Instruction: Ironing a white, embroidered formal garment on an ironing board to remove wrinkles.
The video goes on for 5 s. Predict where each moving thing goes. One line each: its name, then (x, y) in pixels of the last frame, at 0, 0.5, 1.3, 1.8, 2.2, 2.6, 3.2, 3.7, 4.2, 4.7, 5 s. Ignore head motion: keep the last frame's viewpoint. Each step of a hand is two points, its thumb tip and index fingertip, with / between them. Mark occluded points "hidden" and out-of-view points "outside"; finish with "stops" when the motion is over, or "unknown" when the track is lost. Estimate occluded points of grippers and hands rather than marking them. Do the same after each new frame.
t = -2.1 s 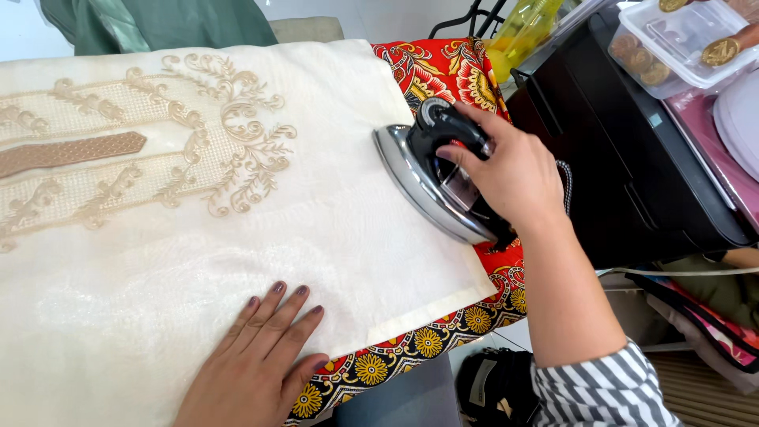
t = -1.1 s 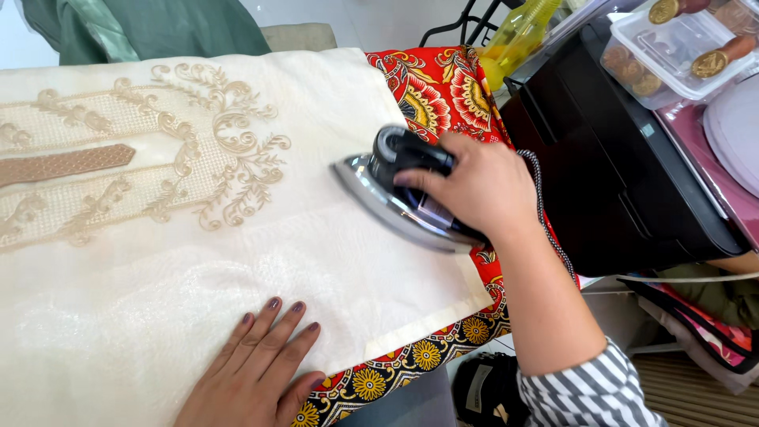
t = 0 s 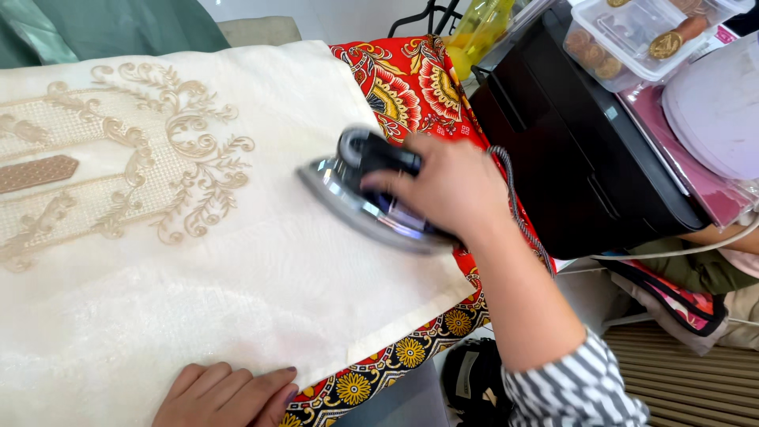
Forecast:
black and chrome clothes iron: (382, 193) (390, 228) (365, 150) (376, 284) (402, 152) (395, 163) (320, 275) (321, 152) (310, 329) (281, 380) (281, 379)
left hand: (292, 375)/(288, 372) (287, 376)/(286, 372) (282, 385)/(286, 372) (280, 379)/(283, 370) (276, 381)/(282, 370) (275, 383)/(280, 370) (294, 387)/(248, 425) (290, 390)/(250, 419) (226, 421)/outside outside outside
right hand: (363, 178)/(401, 165) (382, 226)/(423, 214) (341, 125)/(378, 116) (364, 294)/(415, 266) (383, 124)/(419, 125) (374, 145)/(408, 139) (318, 290)/(374, 251) (293, 119)/(336, 115) (304, 330)/(355, 294) (270, 369)/(333, 325) (268, 369)/(330, 322)

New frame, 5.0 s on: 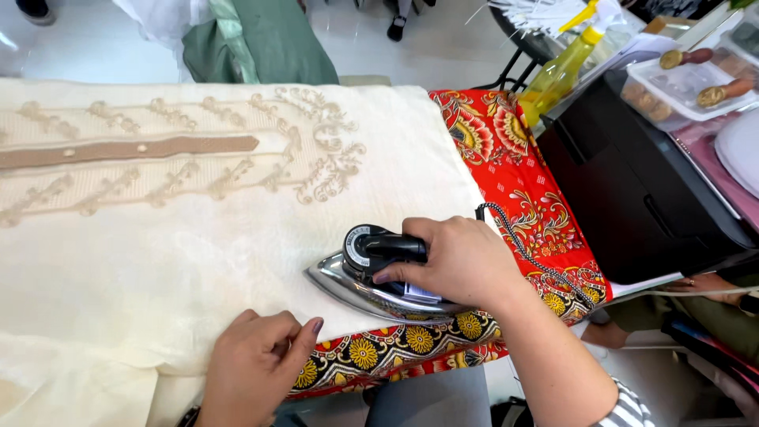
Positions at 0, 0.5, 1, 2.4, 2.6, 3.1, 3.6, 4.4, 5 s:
black and chrome clothes iron: (390, 275) (390, 264) (387, 262) (464, 210) (503, 167) (511, 165) (520, 160) stops
white embroidered formal shirt: (255, 218) (255, 218) (255, 218) (255, 218) (255, 218) (255, 218) (241, 217) (231, 159) (262, 225)
left hand: (316, 327)/(289, 357) (323, 329)/(298, 355) (324, 328)/(300, 352) (341, 272)/(348, 252) (346, 307)/(350, 292) (347, 313)/(349, 304) (335, 310)/(332, 294) unknown
right hand: (375, 279)/(421, 259) (376, 275)/(420, 256) (372, 273)/(417, 255) (463, 198)/(483, 192) (503, 133)/(531, 149) (510, 125)/(537, 139) (446, 293)/(433, 218) (527, 132)/(502, 114) (530, 314)/(503, 274)

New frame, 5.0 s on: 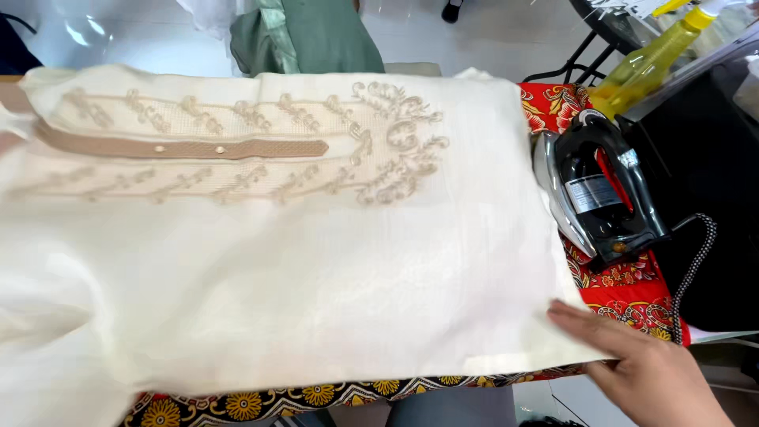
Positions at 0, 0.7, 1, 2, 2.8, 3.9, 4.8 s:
black and chrome clothes iron: (596, 190) (596, 190) (596, 190) (592, 222) (548, 154) (448, 163) (565, 170)
white embroidered formal shirt: (291, 231) (323, 225) stops
right hand: (582, 364)/(552, 311) (490, 307)/(492, 254) (570, 245)/(591, 190) (599, 218)/(639, 175) (537, 125)/(562, 108) (422, 137)/(455, 129) (565, 131)/(597, 141)

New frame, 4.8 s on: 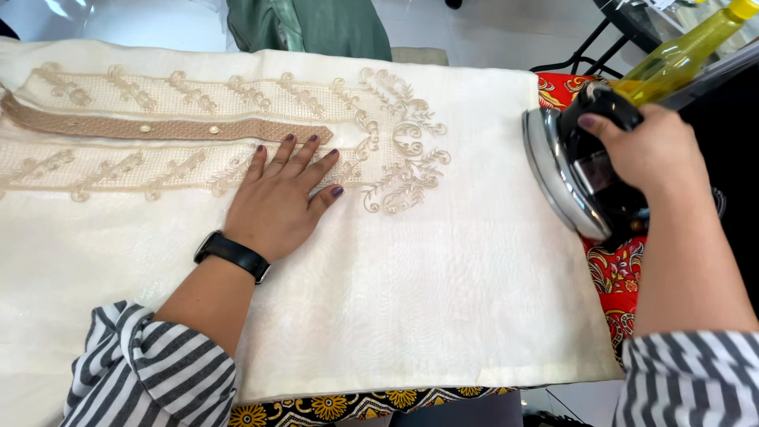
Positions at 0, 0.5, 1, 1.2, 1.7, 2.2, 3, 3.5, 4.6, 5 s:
black and chrome clothes iron: (586, 164) (553, 274) (455, 201) (428, 132) (460, 296) (594, 196) (462, 144) (427, 110) (367, 176) (412, 194)
left hand: (335, 190)/(334, 154) (336, 190)/(334, 155) (320, 177)/(320, 147) (303, 163)/(301, 129) (297, 154)/(284, 122) (300, 160)/(285, 125) (310, 165)/(296, 131) (302, 163)/(294, 134) (253, 118)/(246, 96) (303, 149)/(290, 111)
right hand: (583, 119)/(619, 131) (549, 276)/(573, 256) (435, 193)/(473, 178) (399, 96)/(440, 103) (442, 287)/(492, 269) (593, 143)/(624, 161) (435, 121)/(467, 122) (403, 68)/(433, 70) (334, 155)/(372, 144) (387, 167)/(421, 161)

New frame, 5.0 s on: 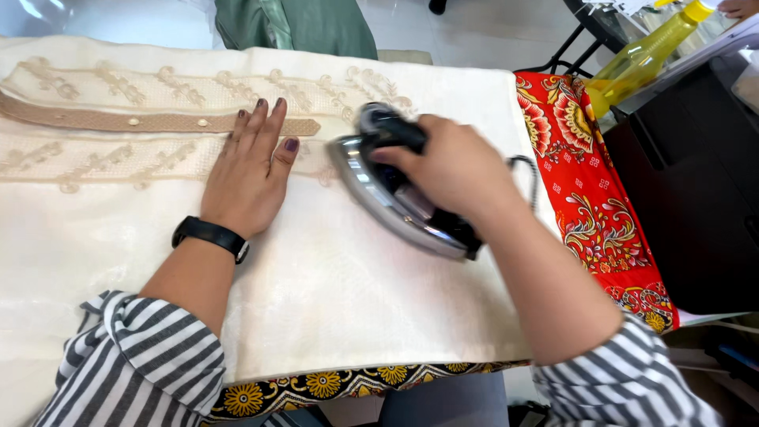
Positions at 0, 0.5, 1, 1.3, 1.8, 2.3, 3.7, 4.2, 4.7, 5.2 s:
black and chrome clothes iron: (402, 183) (573, 167) (550, 277) (554, 170) (548, 191) (536, 276) (604, 195) (606, 178) (530, 253) (538, 144)
left hand: (296, 141)/(282, 105) (325, 175)/(309, 132) (326, 176)/(310, 133) (325, 175)/(310, 132) (324, 176)/(310, 133) (293, 162)/(308, 143) (307, 187)/(330, 193) (303, 185)/(329, 189) (290, 174)/(314, 158) (289, 174)/(311, 166)
right hand: (377, 156)/(410, 151) (569, 116)/(594, 133) (544, 245)/(556, 241) (547, 122)/(571, 135) (542, 150)/(559, 154) (529, 254)/(554, 257) (605, 144)/(628, 167) (616, 132)/(630, 150) (539, 234)/(566, 226) (531, 101)/(566, 96)

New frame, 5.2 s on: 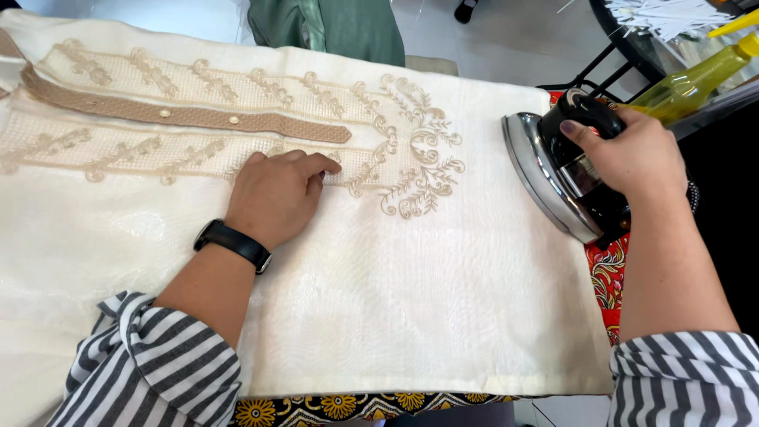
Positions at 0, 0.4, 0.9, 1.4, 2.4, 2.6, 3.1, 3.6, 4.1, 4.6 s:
black and chrome clothes iron: (569, 167) (574, 233) (511, 296) (486, 162) (412, 144) (494, 151) (561, 280) (397, 251) (361, 195) (591, 168)
left hand: (313, 176)/(335, 169) (315, 173)/(336, 169) (316, 172)/(336, 169) (314, 172)/(326, 168) (296, 151)/(305, 137) (295, 151)/(303, 137) (300, 147)/(306, 131) (255, 112)/(250, 94) (283, 109)/(254, 57) (392, 216)/(375, 158)
right hand: (568, 123)/(603, 121) (573, 196)/(597, 205) (525, 297)/(555, 280) (460, 135)/(495, 138) (400, 94)/(435, 103) (488, 102)/(515, 111) (572, 267)/(584, 256) (384, 230)/(404, 224) (341, 143)/(366, 156) (608, 115)/(615, 132)

